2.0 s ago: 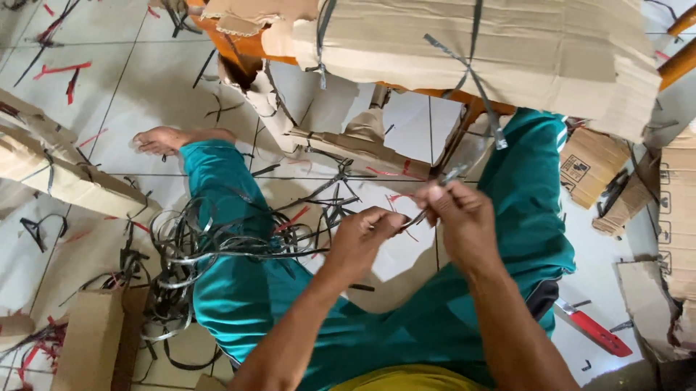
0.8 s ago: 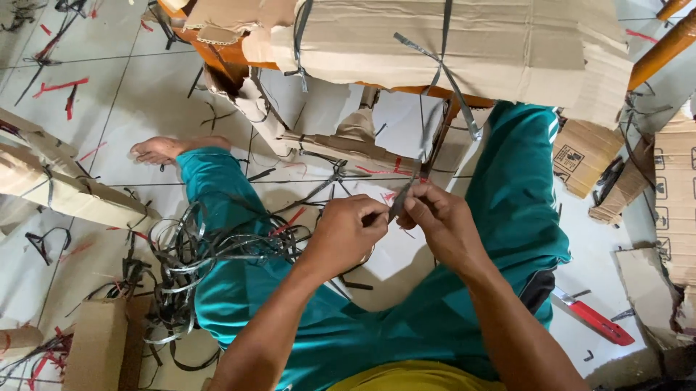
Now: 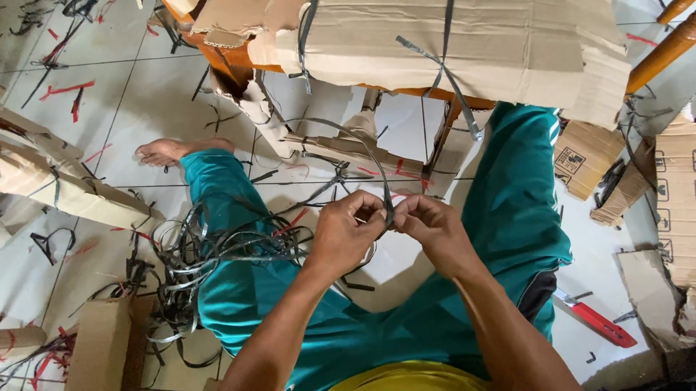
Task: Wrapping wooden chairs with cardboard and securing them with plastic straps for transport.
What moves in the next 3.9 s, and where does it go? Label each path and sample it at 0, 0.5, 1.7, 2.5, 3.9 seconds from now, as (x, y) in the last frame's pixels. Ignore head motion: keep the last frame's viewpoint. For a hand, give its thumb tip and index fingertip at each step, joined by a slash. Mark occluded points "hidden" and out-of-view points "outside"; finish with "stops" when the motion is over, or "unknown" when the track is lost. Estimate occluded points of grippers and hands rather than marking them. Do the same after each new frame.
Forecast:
black plastic strap length: (388, 204) (396, 204) (383, 214) (385, 209) (450, 241)
left hand: (380, 214)/(384, 211) (384, 218)/(378, 205) (388, 215)/(383, 219) (385, 221)/(379, 225) (445, 277)/(445, 269)
right hand: (393, 218)/(393, 216) (393, 222)/(396, 215) (395, 225)/(393, 207) (393, 229)/(388, 228) (475, 214)/(469, 219)

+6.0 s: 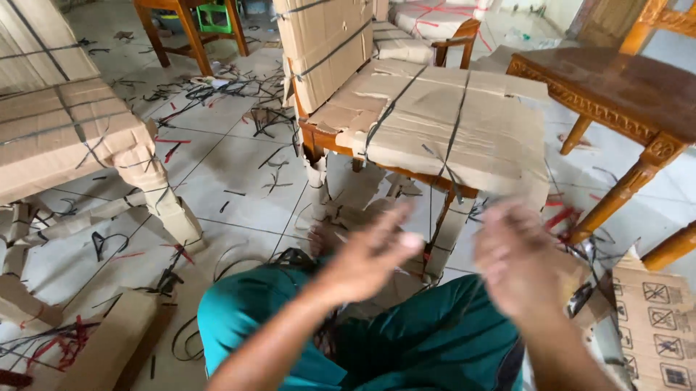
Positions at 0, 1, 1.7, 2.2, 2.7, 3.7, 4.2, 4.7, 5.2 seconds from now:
black plastic strap length: (462, 223) (501, 279) (489, 204) (499, 178) (457, 166) (464, 132) (402, 141) (411, 136) (407, 121)
left hand: (406, 238)/(403, 204) (357, 123)/(372, 136) (471, 164)/(486, 192) (451, 149)/(469, 161) (432, 159)/(437, 163) (332, 265)/(339, 270) (328, 271)/(335, 275) (327, 270)/(335, 272) (323, 265)/(331, 263)
right hand: (498, 215)/(500, 221) (645, 291)/(628, 273) (503, 224)/(498, 208) (544, 198)/(537, 194) (481, 171)/(478, 163) (456, 97)/(446, 101) (397, 129)/(394, 137) (383, 106)/(382, 113) (384, 101)/(383, 100)

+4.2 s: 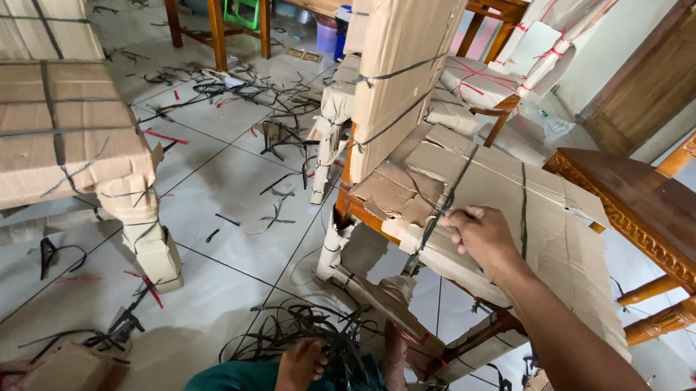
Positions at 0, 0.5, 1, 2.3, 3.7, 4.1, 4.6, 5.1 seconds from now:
black plastic strap length: (457, 234) (460, 222) (456, 199) (446, 172) (482, 201) (480, 203) (465, 188) (449, 193)
left hand: (317, 342)/(324, 347) (316, 342)/(325, 344) (316, 339)/(325, 338) (307, 293)/(316, 291) (312, 301)/(320, 303) (312, 298)/(320, 298) (305, 238)/(307, 234) (330, 193)/(335, 193)
right hand: (454, 220)/(446, 225) (434, 180)/(429, 186) (430, 171)/(428, 168) (425, 165)/(419, 163) (429, 172)/(417, 168) (419, 171)/(416, 168) (413, 171)/(413, 169) (405, 172)/(409, 172)

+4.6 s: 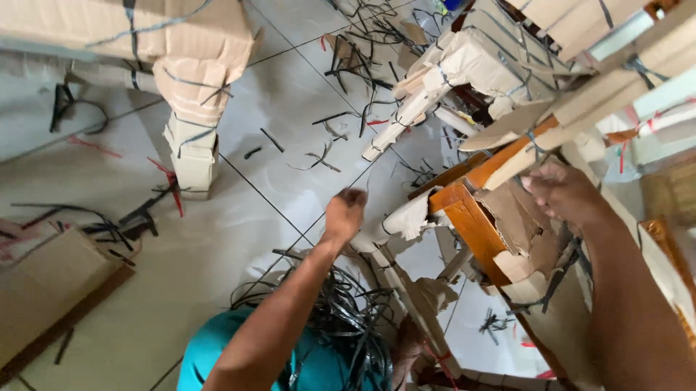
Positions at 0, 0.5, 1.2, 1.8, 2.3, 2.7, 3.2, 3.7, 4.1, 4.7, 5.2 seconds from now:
black plastic strap length: (571, 234) (548, 229) (342, 219) (509, 208) (506, 221) (504, 233) (515, 254) (523, 243) (604, 315) stops
cardboard-wrapped wooden chair: (571, 239) (571, 239) (571, 239) (571, 239) (571, 239) (571, 239) (571, 239) (571, 239) (555, 260) (607, 250) (625, 241)
left hand: (363, 201)/(365, 196) (408, 161)/(414, 164) (200, 272)/(203, 293) (307, 225)/(297, 227) (363, 194)/(364, 195) (387, 199)/(396, 202) (331, 240)/(337, 233) (389, 245)/(370, 198) (439, 211)/(427, 199) (483, 238)/(451, 223) (477, 267)/(451, 230)
right hand: (527, 187)/(526, 184) (515, 183)/(518, 185) (526, 287)/(533, 265) (403, 334)/(388, 326) (418, 276)/(420, 261) (395, 292)/(394, 278) (405, 344)/(389, 333) outside outside outside/(638, 390) outside/(667, 372)

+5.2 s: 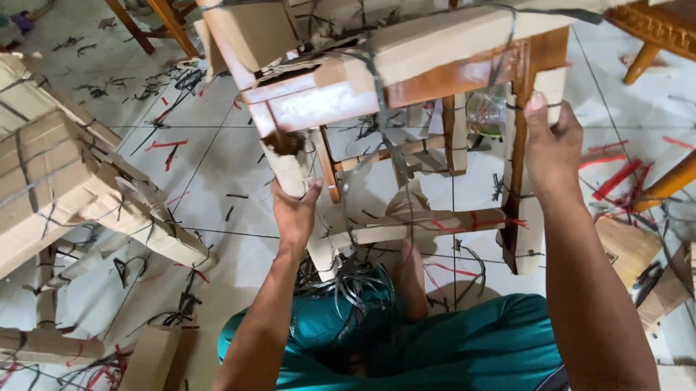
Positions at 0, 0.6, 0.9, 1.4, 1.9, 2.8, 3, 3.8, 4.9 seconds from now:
black plastic strap length: (391, 147) (391, 152) (423, 127) (427, 138) (394, 156) (394, 143) (380, 168) (380, 170) (366, 138)
cardboard-wrapped wooden chair: (413, 54) (403, 60) (423, 61) (419, 65) (398, 64) stops
left hand: (317, 185)/(292, 177) (299, 248)/(308, 247) (297, 265)/(294, 263) (303, 218)/(309, 217) (299, 208)/(309, 204) (302, 203)/(314, 205) (280, 223)/(283, 221) (393, 169)/(398, 167) (374, 134)/(396, 132)
right hand: (537, 100)/(531, 110) (533, 117)/(543, 111) (550, 140)/(554, 133) (532, 148)/(543, 139) (379, 284)/(375, 268) (350, 193)/(339, 196) (354, 206)/(342, 213) (551, 228)/(543, 217) (530, 138)/(519, 137)

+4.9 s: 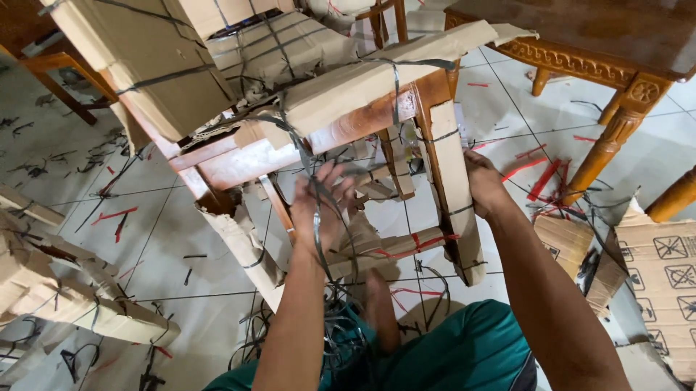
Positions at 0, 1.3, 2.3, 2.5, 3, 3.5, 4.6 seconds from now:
black plastic strap length: (310, 174) (274, 219) (312, 240) (323, 246) (325, 241) (369, 237) (311, 213)
cardboard-wrapped wooden chair: (321, 103) (336, 153) (324, 158) (325, 150) stops
left hand: (308, 172)/(333, 166) (260, 241)/(247, 240) (408, 280)/(402, 255) (456, 320)/(454, 311) (482, 347)/(479, 339) (443, 194)/(449, 185) (440, 240)/(463, 218)
right hand: (460, 151)/(450, 151) (431, 236)/(424, 228) (460, 208)/(462, 200) (452, 233)/(451, 230) (425, 269)/(421, 276) (449, 255)/(446, 276) (473, 222)/(464, 254)

